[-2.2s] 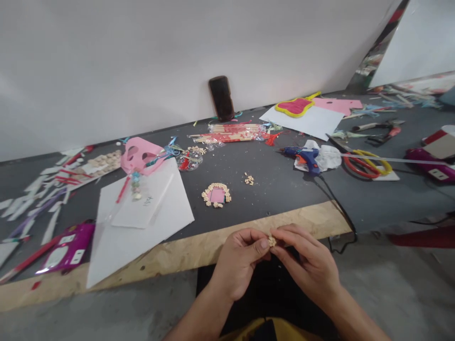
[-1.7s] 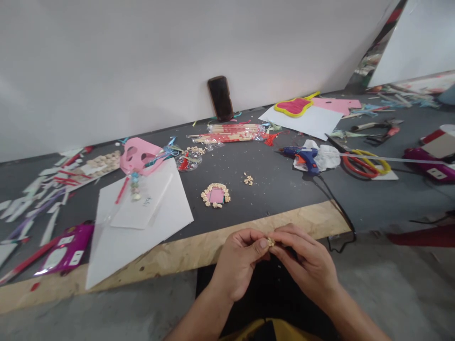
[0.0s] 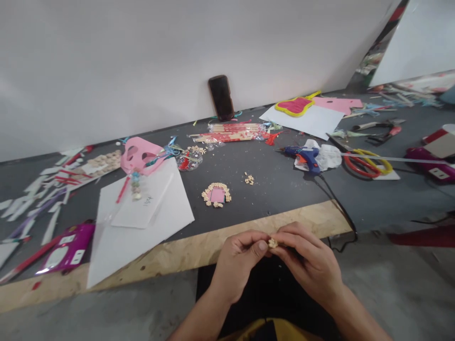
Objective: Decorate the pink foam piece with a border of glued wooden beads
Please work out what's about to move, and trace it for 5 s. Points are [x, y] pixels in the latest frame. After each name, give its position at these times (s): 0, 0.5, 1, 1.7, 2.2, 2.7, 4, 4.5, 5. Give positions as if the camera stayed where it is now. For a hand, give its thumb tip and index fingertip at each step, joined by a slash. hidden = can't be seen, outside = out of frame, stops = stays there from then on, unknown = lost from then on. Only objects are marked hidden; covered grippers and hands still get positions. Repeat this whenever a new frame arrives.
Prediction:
small wooden bead cluster: [272, 243] [271, 248] [272, 245] [272, 246] [267, 244] [267, 245] [137, 223] hidden hidden
left hand: [270, 242]/[273, 242] [274, 246]/[273, 248] [275, 244]/[273, 246] [273, 246]/[270, 248] [269, 243]/[267, 245] [268, 243]/[267, 244] [140, 218]/[146, 221] unknown
right hand: [277, 244]/[270, 240] [277, 247]/[269, 242] [283, 244]/[268, 240] [275, 249]/[272, 240] [284, 249]/[274, 241] [282, 248]/[271, 241] [350, 183]/[340, 173] [279, 212]/[271, 207] [266, 206]/[266, 206]

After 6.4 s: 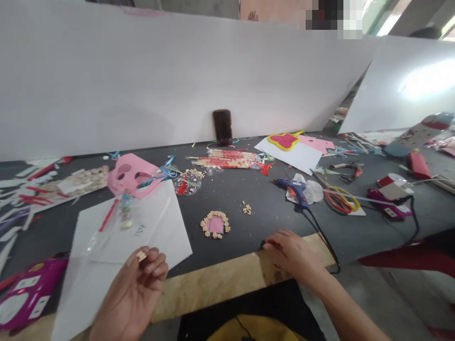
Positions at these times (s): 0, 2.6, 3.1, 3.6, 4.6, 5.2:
small wooden bead cluster: [141, 256] hidden hidden [168, 251] [192, 261] [191, 264]
blue hot glue gun: [296, 189] [307, 202] [310, 206] stops
right hand: [271, 241]/[268, 245] [310, 214]/[313, 210] [312, 216]/[315, 215] [343, 233]/[335, 231] [270, 240]/[265, 242] [277, 235]/[273, 240]

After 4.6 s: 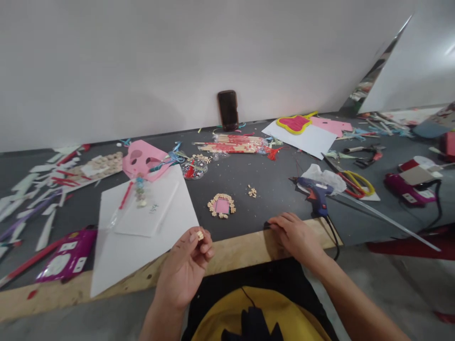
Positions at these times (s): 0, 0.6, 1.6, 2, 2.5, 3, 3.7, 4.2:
small wooden bead cluster: [200, 235] [199, 237] [227, 239] [248, 247] [252, 242] [232, 230] [251, 229] hidden
left hand: [199, 233]/[201, 236] [198, 235]/[201, 237] [228, 236]/[228, 239] [249, 247]/[250, 250] [257, 242]/[257, 242] [235, 228]/[236, 225] [251, 232]/[254, 226] [249, 217]/[253, 211]
right hand: [275, 222]/[270, 223] [282, 217]/[278, 222] [362, 262]/[359, 258] [253, 251]/[244, 238] [263, 242]/[255, 246] [328, 207]/[330, 211] [258, 222]/[258, 234] [303, 199]/[305, 210]

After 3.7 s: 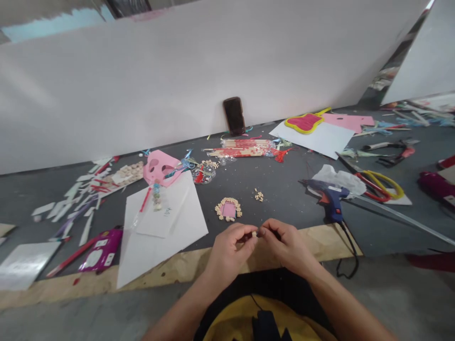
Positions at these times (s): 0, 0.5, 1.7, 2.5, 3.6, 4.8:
small pink foam square: [229, 210] [229, 210] [236, 210] hidden [239, 214] [239, 214]
left hand: [254, 237]/[259, 231] [255, 221]/[259, 216] [235, 220]/[233, 199] [248, 197]/[254, 179] [266, 181]/[270, 183] [244, 177]/[246, 181]
right hand: [261, 227]/[263, 239] [311, 203]/[314, 215] [246, 203]/[248, 207] [250, 179]/[255, 189] [284, 175]/[285, 175] [253, 174]/[254, 184]

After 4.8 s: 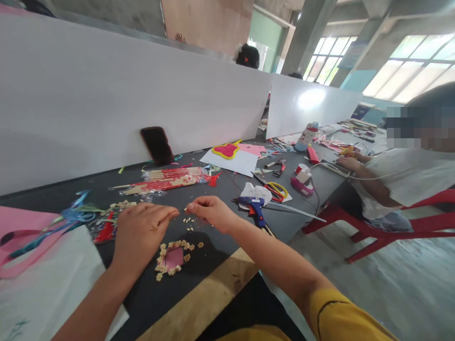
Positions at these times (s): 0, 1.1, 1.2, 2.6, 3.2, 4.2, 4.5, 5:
left hand: [174, 212]/[177, 214] [171, 233]/[174, 202] [186, 237]/[185, 204] [161, 249]/[156, 239] [161, 249]/[163, 238] [140, 265]/[142, 245] [144, 284]/[146, 265] [141, 273]/[144, 262]
right hand: [182, 207]/[186, 216] [178, 223]/[185, 221] [183, 220]/[194, 218] [260, 234]/[260, 221] [181, 240]/[178, 236] [222, 213]/[235, 224] [222, 218]/[222, 209] [197, 223]/[196, 212]

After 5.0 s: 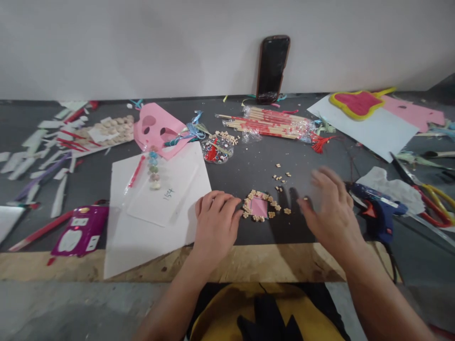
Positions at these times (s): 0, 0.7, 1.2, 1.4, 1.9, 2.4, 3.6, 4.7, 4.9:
left hand: [239, 210]/[241, 202] [242, 217]/[245, 212] [244, 216]/[244, 216] [245, 218]/[245, 216] [242, 209]/[247, 203] [243, 207]/[245, 206] [242, 205]/[243, 205] stops
right hand: [302, 197]/[305, 184] [264, 217]/[260, 214] [268, 218]/[264, 210] [259, 222]/[257, 210] [269, 201]/[259, 194] [257, 196]/[252, 194] [255, 199]/[249, 199] [270, 205]/[264, 206] [279, 216]/[272, 216]

